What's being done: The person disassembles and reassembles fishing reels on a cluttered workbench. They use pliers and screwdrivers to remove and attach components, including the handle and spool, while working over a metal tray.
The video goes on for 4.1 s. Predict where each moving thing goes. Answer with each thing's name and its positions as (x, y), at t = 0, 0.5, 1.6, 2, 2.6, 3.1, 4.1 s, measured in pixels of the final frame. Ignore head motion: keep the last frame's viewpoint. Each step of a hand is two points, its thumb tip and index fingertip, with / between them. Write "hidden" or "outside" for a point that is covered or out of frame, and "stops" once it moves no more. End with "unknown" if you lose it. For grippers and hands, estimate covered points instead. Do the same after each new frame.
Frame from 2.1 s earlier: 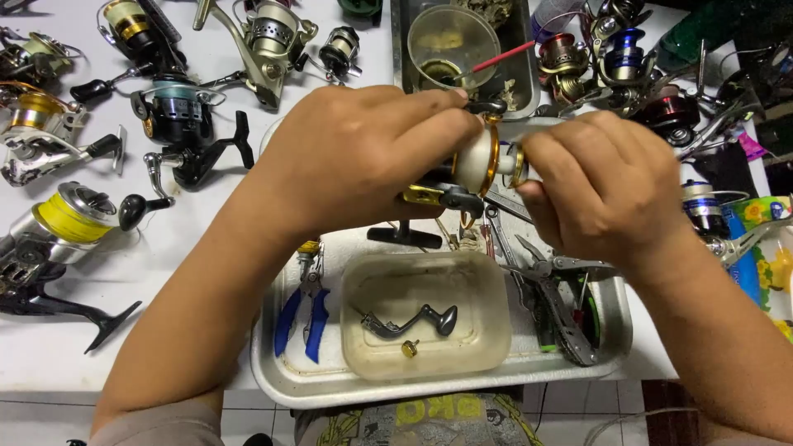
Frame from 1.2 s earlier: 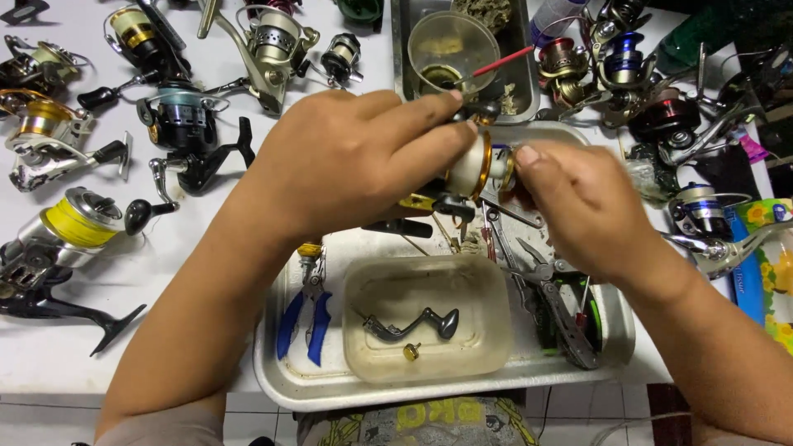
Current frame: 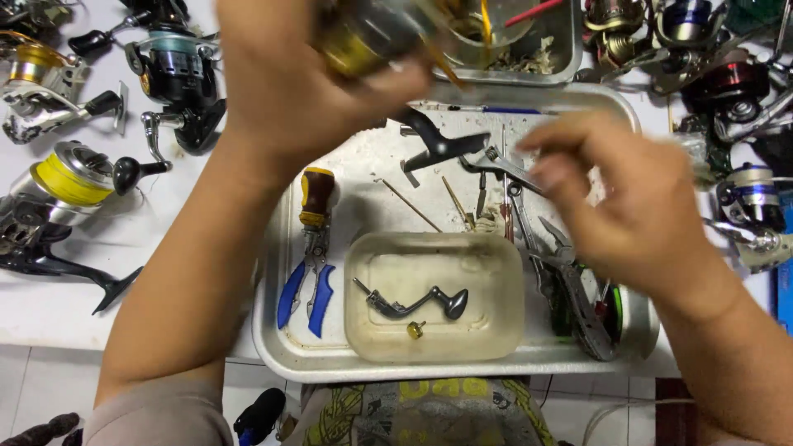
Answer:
black and gold spinning reel: (378, 43) (350, 34) (381, 91) (383, 96) (395, 104) (398, 103) (464, 120)
dark gray reel crank handle: (415, 305) (388, 306) (483, 182) (474, 178) (477, 178) (461, 205) (426, 218)
left hand: (415, 50)/outside (323, 23)/(355, 1) (401, 134)/(366, 41) (406, 141)/(375, 45) (411, 141)/(381, 55) (408, 140)/(374, 49) (448, 159)/(445, 93)
right hand: (543, 163)/(527, 148) (431, 310)/(408, 290) (484, 202)/(475, 177) (479, 198)/(470, 172) (480, 194)/(472, 154) (457, 207)/(450, 161) (497, 171)/(512, 133)

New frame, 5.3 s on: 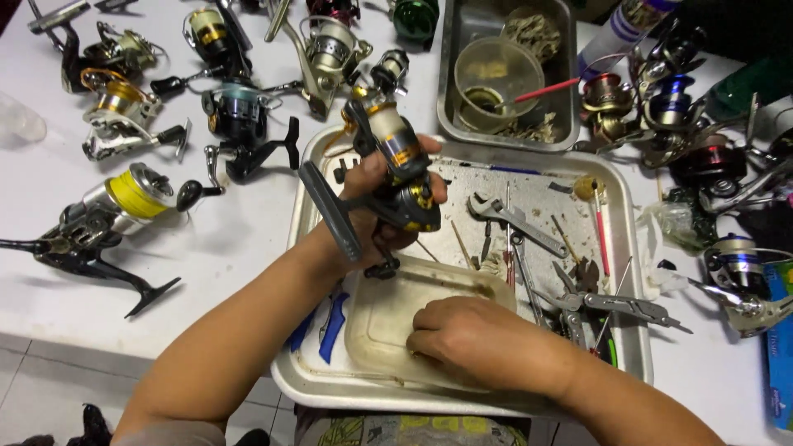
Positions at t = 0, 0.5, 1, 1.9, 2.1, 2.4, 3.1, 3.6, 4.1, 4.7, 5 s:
black and gold spinning reel: (396, 167) (424, 204) (436, 216) (441, 210) (441, 212) (445, 217) stops
small gold handle screw cap: hidden (513, 251) (472, 247) (475, 250) (477, 252) stops
left hand: (378, 155)/(436, 149) (429, 188)/(470, 181) (444, 224)/(477, 201) (458, 241)/(466, 205) (462, 243)/(470, 201) (464, 247)/(469, 209) (466, 251)/(470, 212) (464, 241)/(469, 204) (469, 246)/(474, 205) stops
right hand: (420, 355)/(429, 353) (513, 270)/(517, 228) (476, 263)/(479, 236) (477, 256)/(475, 245) (473, 263)/(477, 236) (469, 267)/(478, 247) (476, 258)/(480, 252) (480, 256)/(480, 251) (479, 255)/(478, 250) (475, 267)/(480, 250) (475, 267)/(478, 250)

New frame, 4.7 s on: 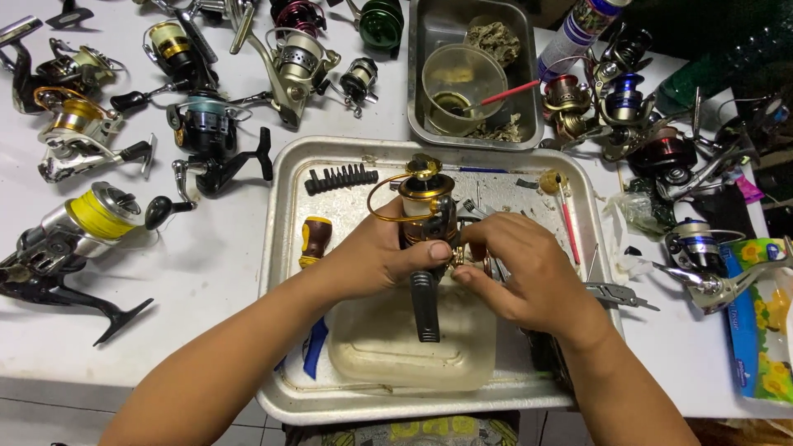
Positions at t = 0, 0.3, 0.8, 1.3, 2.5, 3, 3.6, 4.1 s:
left hand: (450, 252)/(451, 212) (448, 248)/(449, 209) (447, 254)/(450, 213) (443, 259)/(448, 218) (443, 250)/(445, 213) (450, 251)/(455, 230) (443, 250)/(449, 207) (446, 250)/(450, 210)

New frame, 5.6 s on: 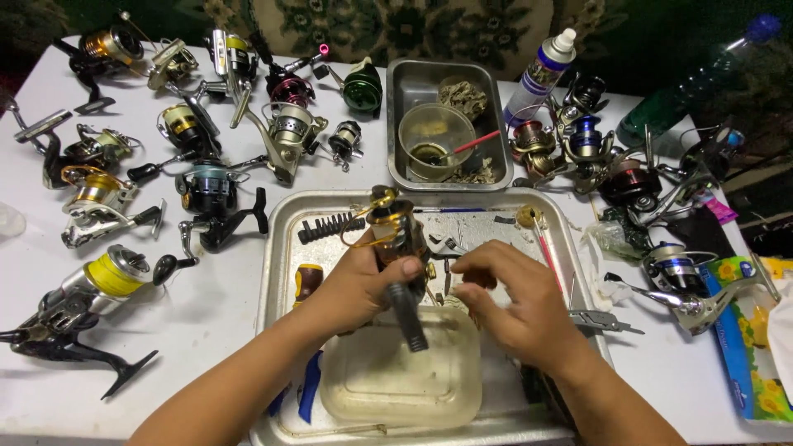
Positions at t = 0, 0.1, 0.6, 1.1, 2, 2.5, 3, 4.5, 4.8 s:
black and gold spinning reel: (396, 242) (406, 230) (454, 238) (558, 219) (569, 244) (581, 245) (575, 247) (458, 245) (450, 232)
dark gray reel crank handle: hidden hidden (397, 328) (490, 279) (512, 302) (520, 307) (518, 306) (476, 344) (479, 318)
small gold handle screw cap: (430, 269) (446, 254) hidden hidden hidden hidden hidden hidden hidden
left hand: (416, 266)/(416, 240) (436, 254)/(418, 234) (483, 259)/(465, 220) (476, 344)/(478, 289) (496, 369)/(496, 346) (527, 382)/(525, 343) (508, 376)/(519, 374) (462, 259)/(455, 214) (456, 240)/(441, 204)
right hand: (457, 286)/(451, 271) (479, 314)/(454, 262) (502, 297)/(492, 310) (663, 249)/(635, 296) (663, 297)/(636, 340) (681, 319)/(639, 359) (668, 313)/(637, 354) (572, 221)/(574, 266) (526, 206)/(518, 217)

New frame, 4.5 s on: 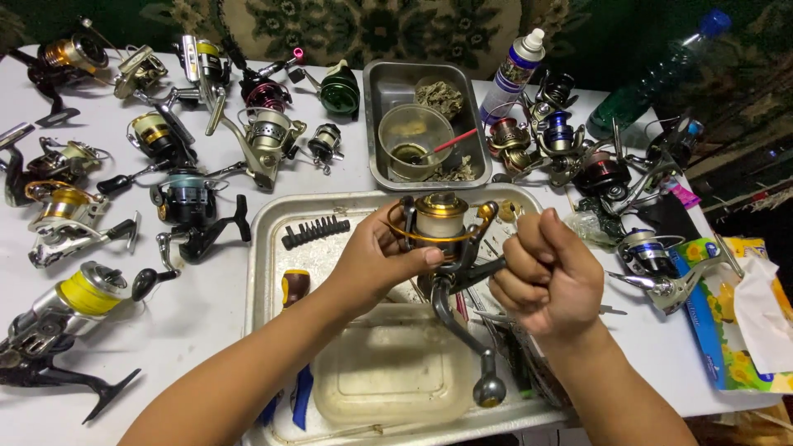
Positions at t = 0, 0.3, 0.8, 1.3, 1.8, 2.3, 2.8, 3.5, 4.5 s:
black and gold spinning reel: (442, 242) (433, 230) (447, 244) (446, 252) (449, 260) (474, 236) (474, 189) (457, 200) (149, 196)
dark gray reel crank handle: (465, 337) (466, 312) (519, 303) (515, 318) (522, 326) (537, 304) (463, 245) (512, 271) (104, 376)
left hand: (447, 255)/(437, 212) (440, 237)/(423, 203) (436, 237)/(444, 219) (449, 267)/(457, 213) (443, 289)/(452, 206) (418, 219)/(432, 183) (382, 191)/(388, 166) (425, 261)/(421, 197) (157, 254)/(144, 176)
right hand: (549, 212)/(553, 255) (505, 200)/(497, 212) (483, 199)/(472, 226) (494, 200)/(475, 232) (499, 203)/(479, 232) (528, 183)/(501, 214) (546, 183)/(523, 198) (542, 177)/(520, 189) (469, 290)/(451, 249)

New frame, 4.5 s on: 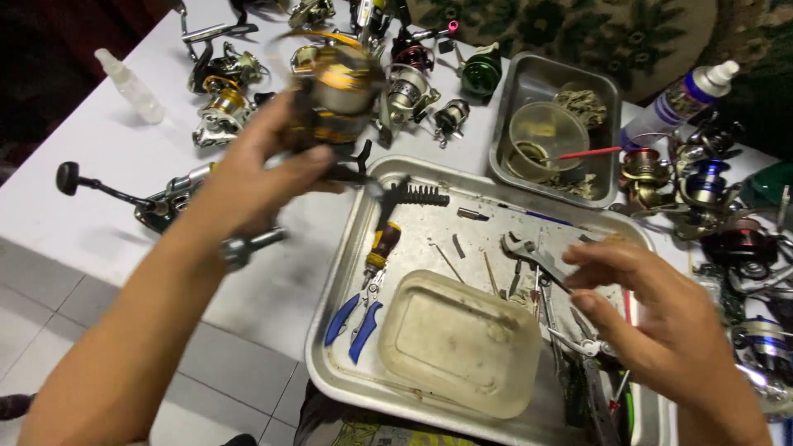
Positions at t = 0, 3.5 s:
black and gold spinning reel: (335, 105) outside
left hand: (329, 155)/(330, 89) (277, 19)/outside
right hand: (577, 299)/(570, 253) (677, 325)/(690, 300)

